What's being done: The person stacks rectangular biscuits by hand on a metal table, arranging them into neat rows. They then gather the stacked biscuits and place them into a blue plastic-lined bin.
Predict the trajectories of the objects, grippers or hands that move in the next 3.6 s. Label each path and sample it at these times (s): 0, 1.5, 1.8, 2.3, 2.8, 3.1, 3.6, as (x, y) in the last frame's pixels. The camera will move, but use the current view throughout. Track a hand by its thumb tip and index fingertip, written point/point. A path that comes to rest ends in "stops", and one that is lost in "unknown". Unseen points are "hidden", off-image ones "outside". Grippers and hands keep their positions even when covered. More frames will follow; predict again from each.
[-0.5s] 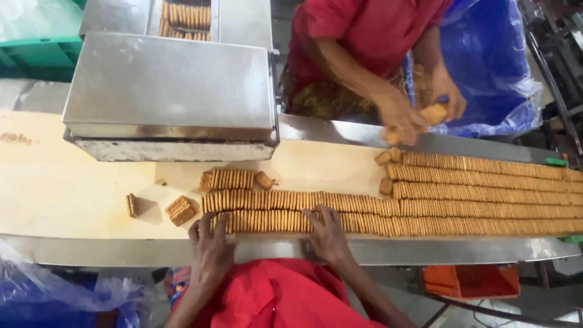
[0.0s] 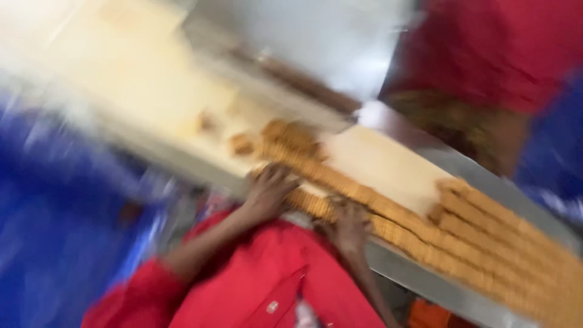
long row of stacked biscuits: (310, 203) (99, 286) (105, 265) (78, 271) (83, 215) (83, 215) hidden
small stack of biscuits: (241, 144) (241, 144) (241, 144) (241, 144) (241, 144) (185, 113) (191, 124)
left hand: (290, 210)/(299, 181) (84, 299)/(68, 297) (104, 274)/(98, 264) (137, 252)/(133, 251) (88, 202)/(76, 204) (185, 140)/(167, 100) (181, 126)/(191, 101)
right hand: (320, 224)/(335, 197) (125, 272)/(117, 262) (130, 255)/(118, 247) (134, 207)/(126, 200) (203, 203)/(197, 194) (241, 188)/(240, 170) (263, 173)/(272, 143)

